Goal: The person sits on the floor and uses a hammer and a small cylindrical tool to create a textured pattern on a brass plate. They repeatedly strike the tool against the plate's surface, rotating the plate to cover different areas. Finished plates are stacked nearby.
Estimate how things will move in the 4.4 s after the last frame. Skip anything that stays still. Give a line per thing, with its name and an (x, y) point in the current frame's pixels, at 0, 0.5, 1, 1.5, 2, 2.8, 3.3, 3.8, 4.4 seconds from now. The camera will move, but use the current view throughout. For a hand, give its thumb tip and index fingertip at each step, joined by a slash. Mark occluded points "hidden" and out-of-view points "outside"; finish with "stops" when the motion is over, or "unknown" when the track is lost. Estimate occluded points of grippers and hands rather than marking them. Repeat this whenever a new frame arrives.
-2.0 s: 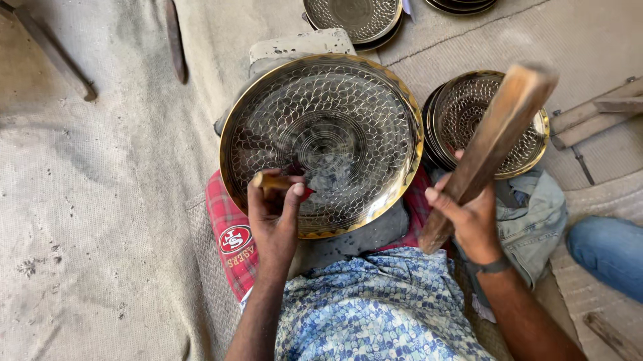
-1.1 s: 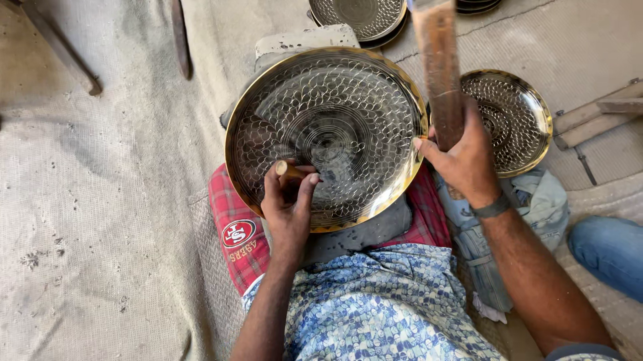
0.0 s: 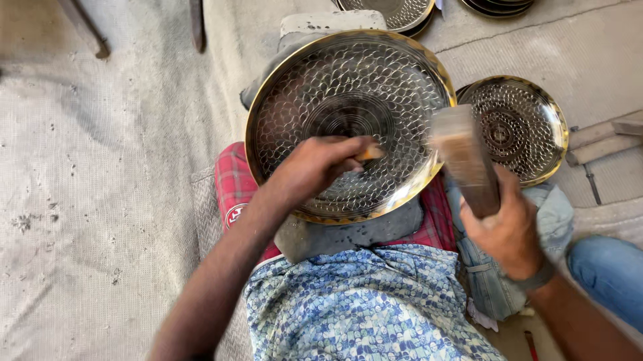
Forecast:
wooden mallet stick: (469, 165) (447, 185) (424, 159) (414, 146) (442, 170) (459, 185) (439, 168) (434, 158) (459, 120)
small yellow-handled punch tool: (366, 153) (377, 162) (314, 161) (342, 155) (371, 150) (379, 155) (371, 153) (350, 155) (324, 157)
left hand: (356, 160)/(373, 143) (367, 163)/(392, 152) (332, 164)/(312, 153) (330, 167)/(319, 159) (369, 158)/(378, 146) (372, 162)/(395, 147) (363, 160)/(378, 146) (337, 164)/(331, 157) (335, 168)/(327, 151)
right hand: (461, 202)/(476, 161) (453, 211)/(470, 180) (449, 190)/(447, 137) (445, 143)/(412, 105) (463, 207)/(475, 169) (447, 211)/(472, 182) (454, 197)/(470, 162) (453, 180)/(444, 129) (453, 171)/(457, 112)

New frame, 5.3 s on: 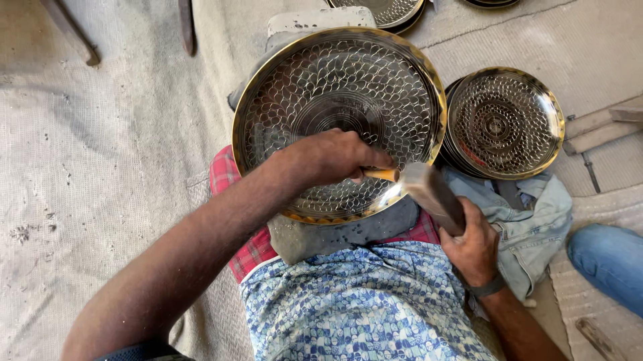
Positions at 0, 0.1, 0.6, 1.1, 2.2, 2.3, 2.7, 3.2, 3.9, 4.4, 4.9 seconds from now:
wooden mallet stick: (437, 201) (471, 211) (503, 199) (437, 183) (420, 141) (425, 139) (423, 136) (433, 138) (454, 158) (432, 139) (487, 129)
small yellow-handled punch tool: (376, 173) (376, 178) (375, 168) (373, 165) (299, 169) (302, 168) (317, 156) (338, 139) (362, 152) (329, 155) (296, 159)
left hand: (369, 172)/(392, 167) (372, 178)/(402, 171) (370, 172)/(395, 159) (365, 170)/(390, 154) (320, 171)/(302, 162) (320, 168)/(300, 160) (315, 171)/(300, 162) (340, 155)/(341, 125) (354, 161)/(368, 144) (318, 175)/(310, 170) (316, 165)/(295, 149)
right hand: (436, 217)/(457, 188) (435, 213)/(461, 186) (445, 203)/(464, 187) (443, 202)/(462, 167) (443, 158)/(411, 108) (453, 159)/(423, 105) (423, 135)/(379, 100) (463, 178)/(462, 124) (446, 185)/(462, 163) (426, 147)/(392, 111) (453, 193)/(488, 137)

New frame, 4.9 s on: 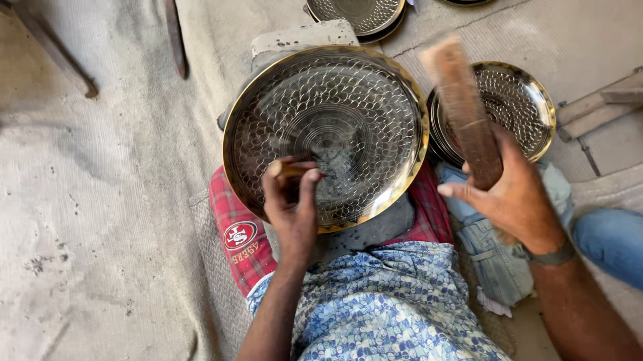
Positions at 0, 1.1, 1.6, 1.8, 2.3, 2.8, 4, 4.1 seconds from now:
wooden mallet stick: (471, 125) (471, 147) (478, 153) (460, 162) (484, 133) (446, 145) (450, 167) (444, 165)
small yellow-handled punch tool: (289, 170) hidden (384, 138) (390, 144) (354, 132) hidden (367, 141) (367, 140)
left hand: (309, 175)/(287, 162) (349, 150)/(341, 140) (381, 153)/(395, 126) (379, 153)/(399, 132) (359, 150)/(357, 119) (337, 161)/(327, 155) (367, 156)/(371, 122) (364, 157)/(369, 124)
right hand: (445, 191)/(473, 133) (485, 146)/(464, 114) (455, 205)/(478, 164) (442, 207)/(462, 170) (461, 175)/(476, 152) (457, 142)/(438, 111) (447, 209)/(467, 175) (452, 206)/(471, 168)

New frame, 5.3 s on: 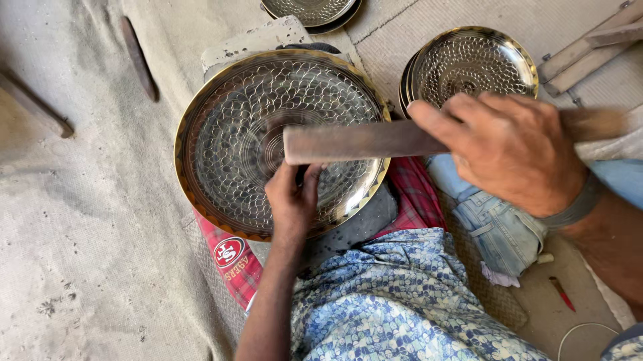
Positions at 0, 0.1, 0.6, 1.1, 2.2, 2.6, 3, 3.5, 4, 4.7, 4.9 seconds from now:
wooden mallet stick: (432, 136) (414, 120) (447, 158) (467, 131) (401, 101) (468, 134) (472, 164) (507, 118) (418, 134) (414, 138) (443, 146)
small yellow-handled punch tool: (321, 147) (320, 148) (363, 152) (345, 140) (300, 162) (350, 149) (362, 160) (348, 146) (310, 162) (319, 157) (345, 154)
left hand: (320, 161)/(308, 145) (328, 161)/(320, 138) (351, 156)/(377, 138) (342, 158)/(350, 123) (316, 170)/(299, 155) (345, 163)/(354, 138) (351, 165)/(376, 146) (347, 162)/(356, 132) (319, 168)/(310, 151) (326, 171)/(319, 145) (341, 169)/(352, 144)
right hand: (437, 140)/(420, 104) (456, 155)/(437, 112) (431, 188)/(452, 166) (445, 170)/(465, 132) (424, 155)/(410, 100) (452, 186)/(459, 140) (426, 186)/(442, 153) (443, 168)/(454, 159) (427, 143)/(410, 103) (445, 164)/(443, 122) (435, 186)/(450, 155)

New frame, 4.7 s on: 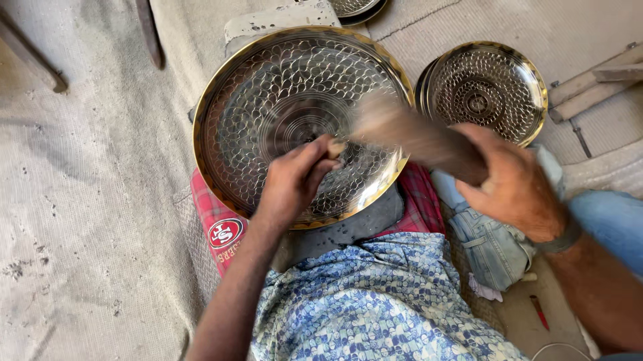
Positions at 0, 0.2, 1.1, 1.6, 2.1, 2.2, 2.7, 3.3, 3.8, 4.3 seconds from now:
wooden mallet stick: (430, 143) (454, 155) (460, 155) (451, 115) (399, 141) (447, 104) (428, 184) (492, 160) (413, 135) (393, 131)
small yellow-handled punch tool: (334, 148) (358, 150) (362, 150) (343, 144) (302, 159) (310, 155) (367, 167) (361, 156) (330, 147) (300, 155)
left hand: (338, 164)/(336, 136) (352, 164)/(366, 141) (353, 159)/(377, 141) (338, 162)/(343, 136) (317, 167)/(306, 147) (321, 166)/(313, 145) (355, 169)/(380, 157) (355, 165)/(376, 145) (330, 163)/(331, 134) (315, 166)/(304, 143)
right hand: (456, 173)/(462, 131) (440, 194)/(461, 165) (442, 182)/(467, 149) (443, 171)/(451, 124) (436, 161)/(420, 118) (434, 161)/(435, 136) (433, 201)/(449, 174) (440, 176)/(467, 148) (437, 158)/(439, 127) (430, 161)/(421, 114)

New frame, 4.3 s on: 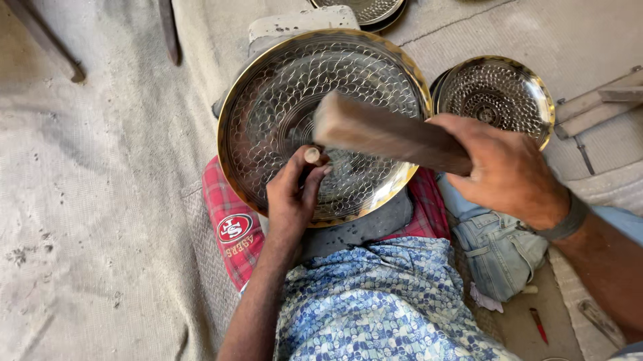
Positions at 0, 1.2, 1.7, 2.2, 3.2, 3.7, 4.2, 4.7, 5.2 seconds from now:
wooden mallet stick: (407, 138) (464, 182) (427, 181) (474, 163) (453, 132) (453, 160) (411, 155) (505, 139) (482, 117)
small yellow-handled punch tool: (313, 157) (366, 166) (365, 167) (387, 132) (351, 133) (361, 136) (371, 139) (380, 141) (363, 137)
left hand: (327, 169)/(318, 146) (358, 172)/(383, 156) (352, 167)/(377, 155) (378, 143)/(398, 122) (354, 150)/(350, 127) (332, 172)/(315, 161) (329, 164)/(322, 157) (368, 147)/(393, 129) (359, 152)/(368, 126)
right hand: (441, 170)/(436, 123) (433, 194)/(447, 170) (436, 196)/(452, 175) (446, 200)/(473, 172) (471, 152)/(476, 105) (419, 149)/(387, 122) (448, 151)/(406, 121) (462, 177)/(493, 139) (460, 168)/(476, 121)

